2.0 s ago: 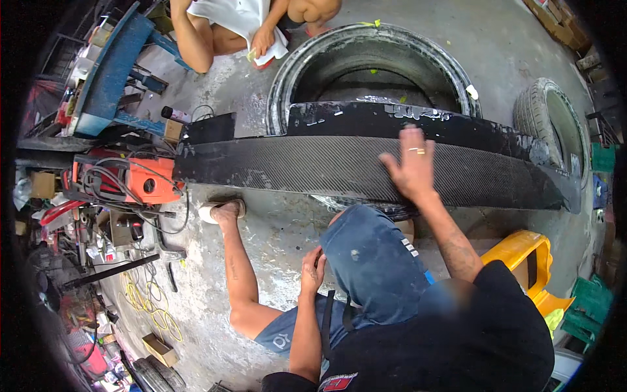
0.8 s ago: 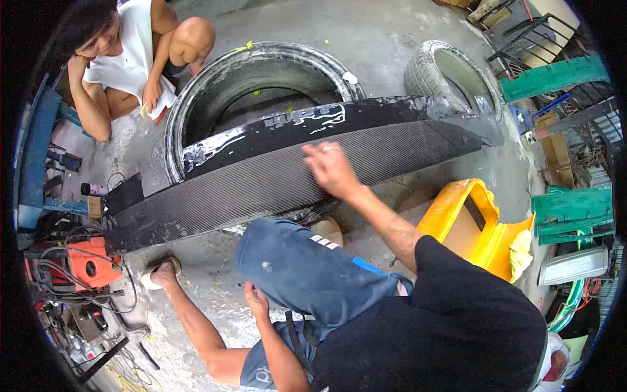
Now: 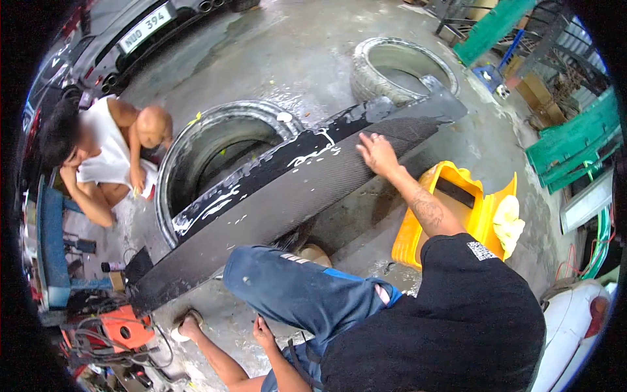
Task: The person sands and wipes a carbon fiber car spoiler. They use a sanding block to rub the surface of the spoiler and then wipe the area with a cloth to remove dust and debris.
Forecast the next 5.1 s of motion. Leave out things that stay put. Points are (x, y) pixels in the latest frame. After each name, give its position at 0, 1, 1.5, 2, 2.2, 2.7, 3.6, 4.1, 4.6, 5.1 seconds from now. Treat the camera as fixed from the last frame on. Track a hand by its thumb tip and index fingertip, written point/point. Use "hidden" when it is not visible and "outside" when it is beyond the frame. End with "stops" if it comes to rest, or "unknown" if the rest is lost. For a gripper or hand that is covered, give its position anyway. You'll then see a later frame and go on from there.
carbon fiber spoiler: (279, 194) (279, 194) (279, 194) (279, 194) (255, 189) (249, 187) (258, 187) (248, 195) (235, 200) (226, 201)
flat brown sanding block: (259, 321) (267, 333) (268, 320) (273, 303) (268, 299) (268, 295) (259, 300) (259, 296) (256, 300) (257, 300)
left hand: (261, 318)/(260, 316) (271, 334)/(265, 332) (269, 315)/(267, 313) (272, 304)/(270, 301) (268, 300)/(264, 298) (267, 295)/(264, 292) (260, 300)/(255, 296) (259, 297)/(256, 293) (255, 298)/(249, 294) (266, 300)/(239, 290)
right hand: (361, 146)/(363, 134) (421, 109)/(424, 105) (444, 117)/(441, 100) (379, 158)/(388, 161) (360, 157)/(368, 163) (352, 156)/(361, 167) (349, 185)/(343, 196) (346, 180)/(332, 198) (334, 164)/(324, 177) (329, 142)/(323, 152)

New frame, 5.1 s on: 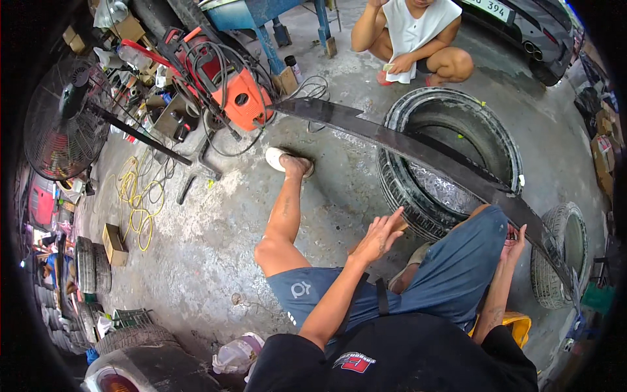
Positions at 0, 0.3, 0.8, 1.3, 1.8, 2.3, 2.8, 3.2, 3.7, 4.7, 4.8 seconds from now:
carbon fiber spoiler: (436, 160) (449, 168) (447, 182) (425, 165) (427, 171) stops
flat brown sanding block: (399, 227) (385, 232) (383, 244) (341, 195) (372, 218) (367, 220) (368, 219) (373, 216) (373, 216) hidden hidden
left hand: (401, 235)/(403, 208) (386, 239)/(380, 212) (379, 246)/(376, 223) (344, 197)/(320, 181) (370, 222)/(359, 204) (369, 224)/(358, 207) (373, 221)/(361, 204) (377, 220)/(365, 204) (375, 220)/(365, 204) (336, 176)/(315, 159) (310, 157)/(294, 134)
right hand: (526, 227)/(516, 225) (521, 226)/(510, 229) (488, 246)/(477, 252) (516, 245)/(515, 240) (492, 208)/(496, 195) (448, 178)/(449, 167) (450, 176)/(450, 163) (489, 230)/(493, 217) (527, 271)/(534, 278) (492, 222)/(500, 210) (493, 221)/(501, 211)

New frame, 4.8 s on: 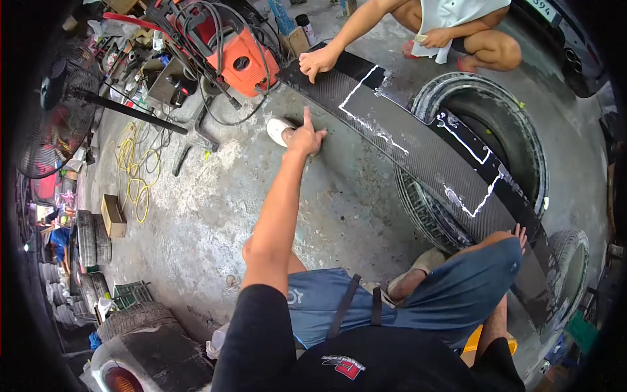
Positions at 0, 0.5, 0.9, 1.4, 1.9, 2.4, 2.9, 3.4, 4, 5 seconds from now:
flat brown sanding block: hidden (283, 124) (285, 117) (285, 121) (354, 154) (362, 206) (361, 242) hidden hidden hidden
left hand: (318, 135)/(301, 107) (307, 115)/(306, 85) (308, 113)/(310, 85) (307, 115)/(308, 87) (359, 157)/(360, 117) (366, 210)/(359, 170) (366, 247)/(356, 215) (341, 250)/(337, 221) (338, 243)/(338, 218) (354, 244)/(358, 214)
right hand: (506, 234)/(516, 225) (507, 249)/(516, 239) (510, 246)/(521, 237) (508, 245)/(518, 235) (505, 234)/(517, 226) (421, 166)/(422, 150) (394, 152)/(400, 136) (388, 150)/(398, 138) (468, 249)/(486, 241) (426, 201)/(445, 178)

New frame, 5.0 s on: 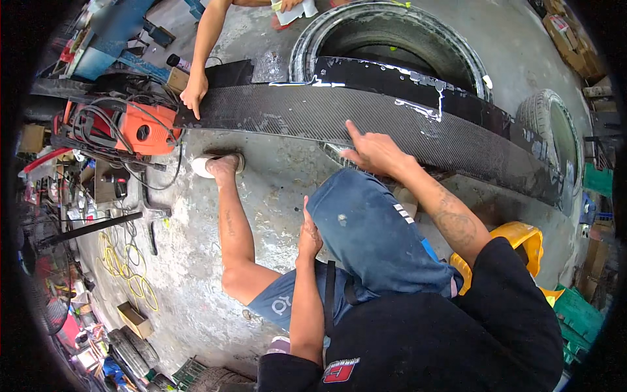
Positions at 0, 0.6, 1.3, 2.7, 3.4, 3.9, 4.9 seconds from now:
flat brown sanding block: hidden hidden hidden (321, 200) (346, 184) (284, 203) hidden
left hand: (317, 229)/(303, 201) (308, 232)/(298, 210) (301, 231)/(291, 216) (321, 204)/(310, 191) (347, 187)/(330, 175) (294, 199)/(279, 192) (258, 127)/(261, 120)
right hand: (345, 155)/(353, 121) (441, 175)/(458, 145) (494, 180)/(504, 164) (477, 168)/(462, 168) (507, 171)/(499, 172) (436, 107)/(442, 87) (428, 107)/(436, 87)

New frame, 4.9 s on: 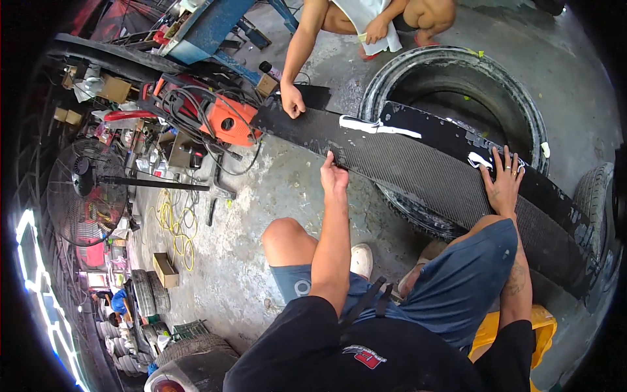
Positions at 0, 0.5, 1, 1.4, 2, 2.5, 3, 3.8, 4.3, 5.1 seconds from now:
left hand: (330, 150)/(335, 145) (324, 156)/(337, 148) (333, 147)/(340, 140) (332, 152)/(341, 144) (318, 158)/(314, 145) (318, 160)/(323, 146) (317, 160)/(325, 149) stops

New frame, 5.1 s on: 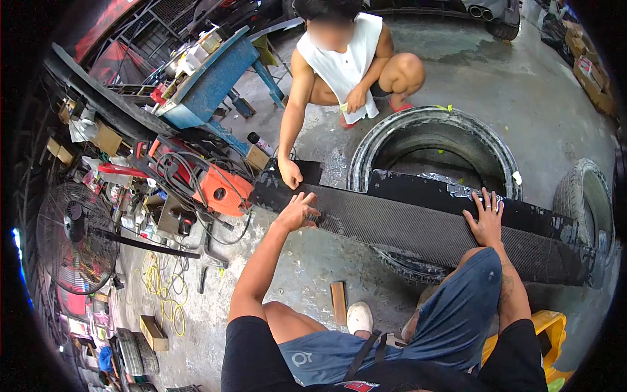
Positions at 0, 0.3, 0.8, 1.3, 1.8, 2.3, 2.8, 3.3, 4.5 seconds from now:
left hand: (313, 227)/(320, 215) (314, 227)/(319, 216) (313, 226)/(319, 213) (226, 205)/(226, 205) (305, 168)/(309, 168) (289, 209)/(288, 208) (294, 229)/(293, 233) (287, 231)/(285, 234) (349, 300)/(341, 294)

